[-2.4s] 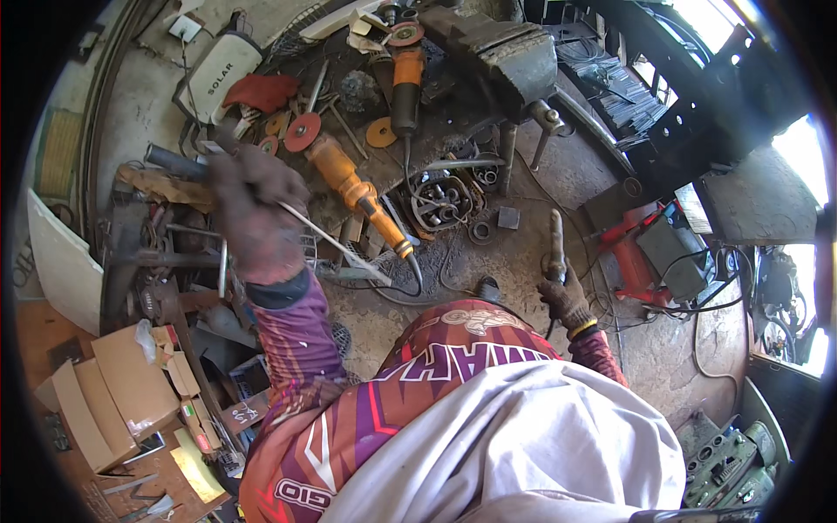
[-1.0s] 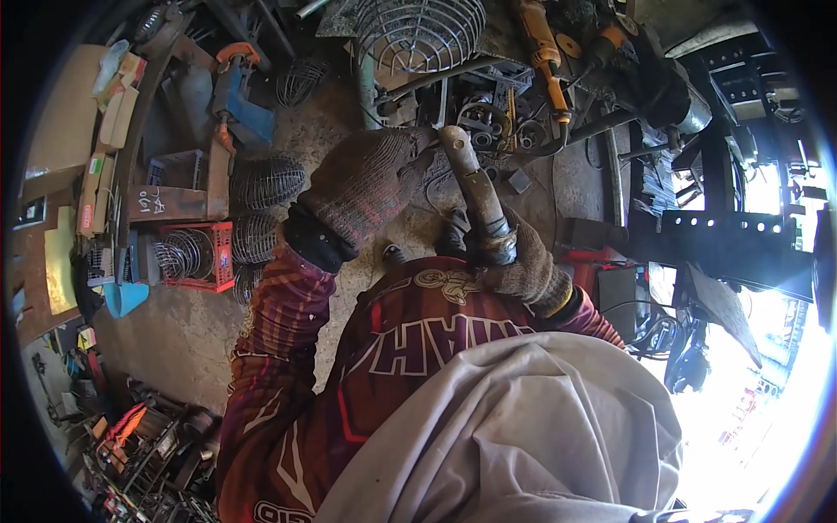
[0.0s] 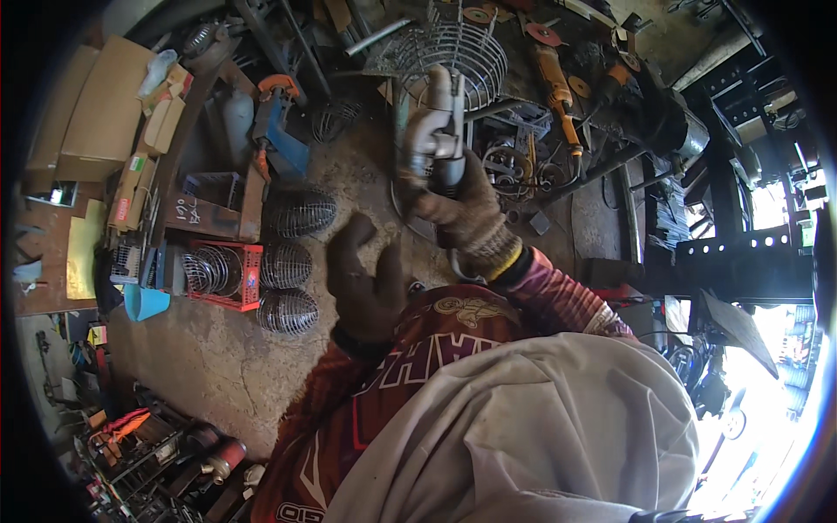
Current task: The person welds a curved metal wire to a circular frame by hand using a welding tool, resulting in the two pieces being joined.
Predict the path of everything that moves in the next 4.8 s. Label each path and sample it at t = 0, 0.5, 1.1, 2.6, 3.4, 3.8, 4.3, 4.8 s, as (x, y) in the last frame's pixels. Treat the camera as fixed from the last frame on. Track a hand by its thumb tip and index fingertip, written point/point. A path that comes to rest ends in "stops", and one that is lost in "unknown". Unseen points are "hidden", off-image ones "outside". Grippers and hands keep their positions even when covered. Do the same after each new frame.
welding electrode holder: (429, 141) (269, 178) (230, 142) (309, 74) (291, 92) (296, 90) (292, 99) (270, 111)
long grey welding electrode: (459, 111) (275, 83) (270, 25) (394, 18) (370, 39) (384, 46) (388, 57) (367, 70)
short curved metal wire: hidden hidden hidden (463, 126) (454, 99) (447, 92) stops
left hand: (395, 249)/(367, 216) (356, 223)/(331, 204) (284, 156)/(275, 150) (327, 106)/(330, 97) (311, 120)/(312, 114) (310, 121)/(313, 117) (308, 131)/(310, 121) (287, 137)/(289, 121)
right hand: (418, 197)/(427, 142) (298, 217)/(298, 164) (356, 68)/(361, 64) (470, 152)/(462, 155) (459, 133)/(473, 125) (450, 120)/(465, 112) (452, 110)/(468, 105) (453, 109)/(469, 105)

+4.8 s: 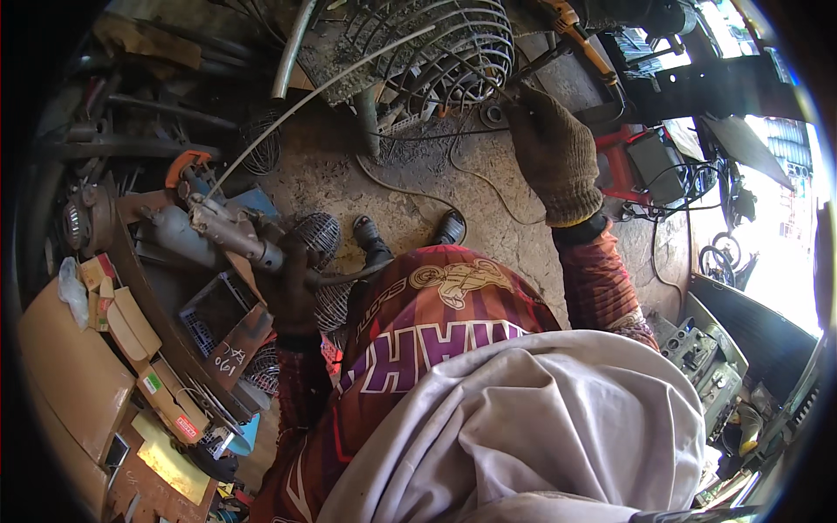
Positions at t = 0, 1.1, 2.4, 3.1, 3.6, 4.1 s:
welding electrode holder: (243, 238) (223, 197) (228, 192) (223, 189) (220, 188) (214, 194)
left hand: (298, 249)/(274, 225) (261, 219)/(246, 200) (264, 208)/(253, 192) (259, 209)/(247, 191) (256, 210)/(243, 187) (247, 209)/(231, 192)
right hand: (512, 110)/(519, 92) (520, 114)/(524, 104) stops

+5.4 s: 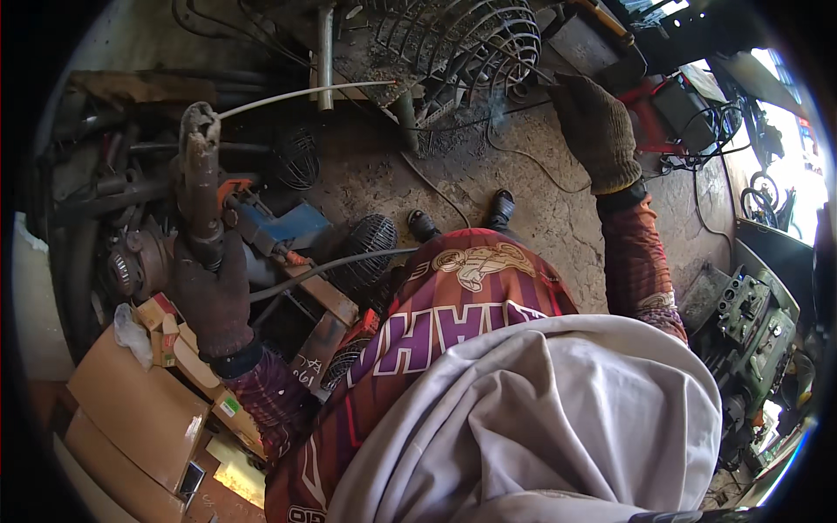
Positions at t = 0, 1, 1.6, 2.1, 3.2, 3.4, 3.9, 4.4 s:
welding electrode holder: (201, 190) (229, 262) (224, 239) (219, 241) (216, 242) (247, 231) (266, 216) (272, 212)
long grey welding electrode: (306, 92) (307, 137) (293, 127) (290, 128) (293, 112) (331, 105) (351, 98) (352, 97)
left hand: (230, 232)/(205, 225) (258, 265)/(231, 261) (252, 252)/(224, 248) (253, 254)/(222, 236) (260, 247)/(230, 237) (291, 241)/(264, 224) (314, 228)/(294, 217) (318, 223)/(295, 211)

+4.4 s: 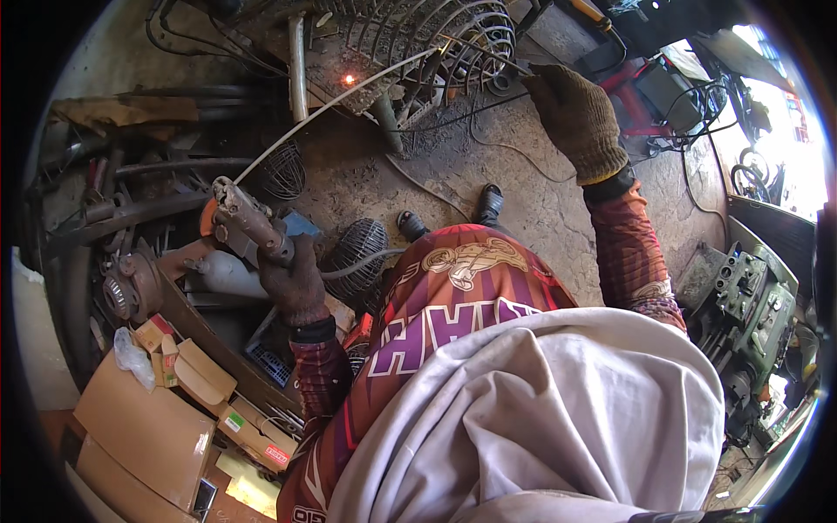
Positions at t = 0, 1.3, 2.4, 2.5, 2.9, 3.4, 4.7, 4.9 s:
welding electrode holder: (256, 226) (252, 223) (260, 210) (260, 207) (246, 222) (258, 213) stops
long grey welding electrode: (328, 105) (326, 102) (324, 109) (316, 117) (319, 102) (327, 100) (305, 121) (332, 96)
short curved metal wire: (488, 52) (495, 52) (521, 68) (515, 65) (495, 55) (495, 55) hidden hidden

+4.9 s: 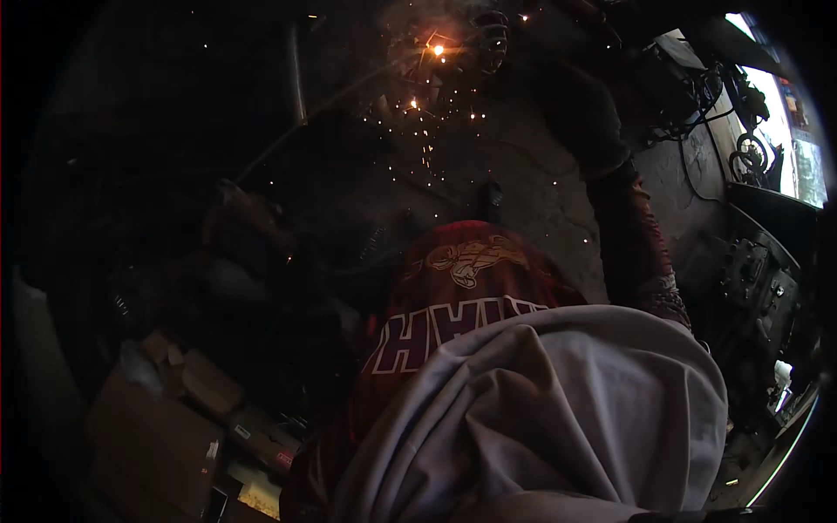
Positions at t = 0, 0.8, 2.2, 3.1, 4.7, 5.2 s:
welding electrode holder: (259, 220) (266, 214) (259, 223) (261, 232) (308, 217) (377, 108)
long grey welding electrode: (327, 103) (329, 102) (324, 104) (318, 106) (296, 93) (342, 29)
short curved metal wire: hidden (490, 50) hidden (500, 62) (478, 58) (475, 61)
left hand: (306, 230)/(295, 226) (312, 227)/(301, 223) (306, 233)/(286, 220) (308, 240)/(289, 225) (364, 211)/(352, 202) (432, 111)/(405, 100)
right hand: (541, 86)/(531, 68) (526, 78)/(533, 66) (536, 82)/(531, 66) (536, 97)/(542, 83) (523, 90)/(517, 71) (518, 86)/(514, 70)

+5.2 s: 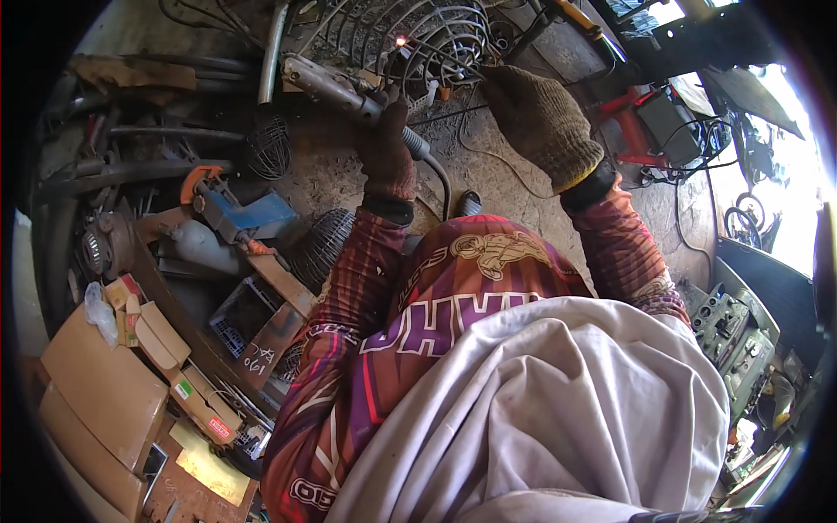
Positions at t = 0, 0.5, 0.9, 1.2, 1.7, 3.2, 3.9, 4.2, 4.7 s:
welding electrode holder: (348, 97) (354, 94) (357, 91) (358, 89) (359, 88) (356, 97) (215, 209) (204, 201) (217, 190)
long grey welding electrode: (330, 16) (344, 18) (362, 17) (368, 15) (372, 16) (383, 19) (276, 70) (269, 77) (298, 89)
left hand: (399, 107)/(378, 93) (404, 108)/(390, 99) (407, 107)/(389, 100) (412, 107)/(391, 97) (412, 106)/(393, 93) (410, 115)/(390, 101) (261, 206)/(249, 193) (249, 204)/(237, 191) (256, 201)/(247, 190)
right hand: (483, 90)/(486, 74) (484, 92)/(487, 74) (486, 93)/(489, 82) (484, 98)/(484, 80) (485, 102)/(485, 84) (459, 83)/(461, 64) (468, 76)/(472, 64) (470, 86)/(473, 70) (470, 85)/(475, 67)

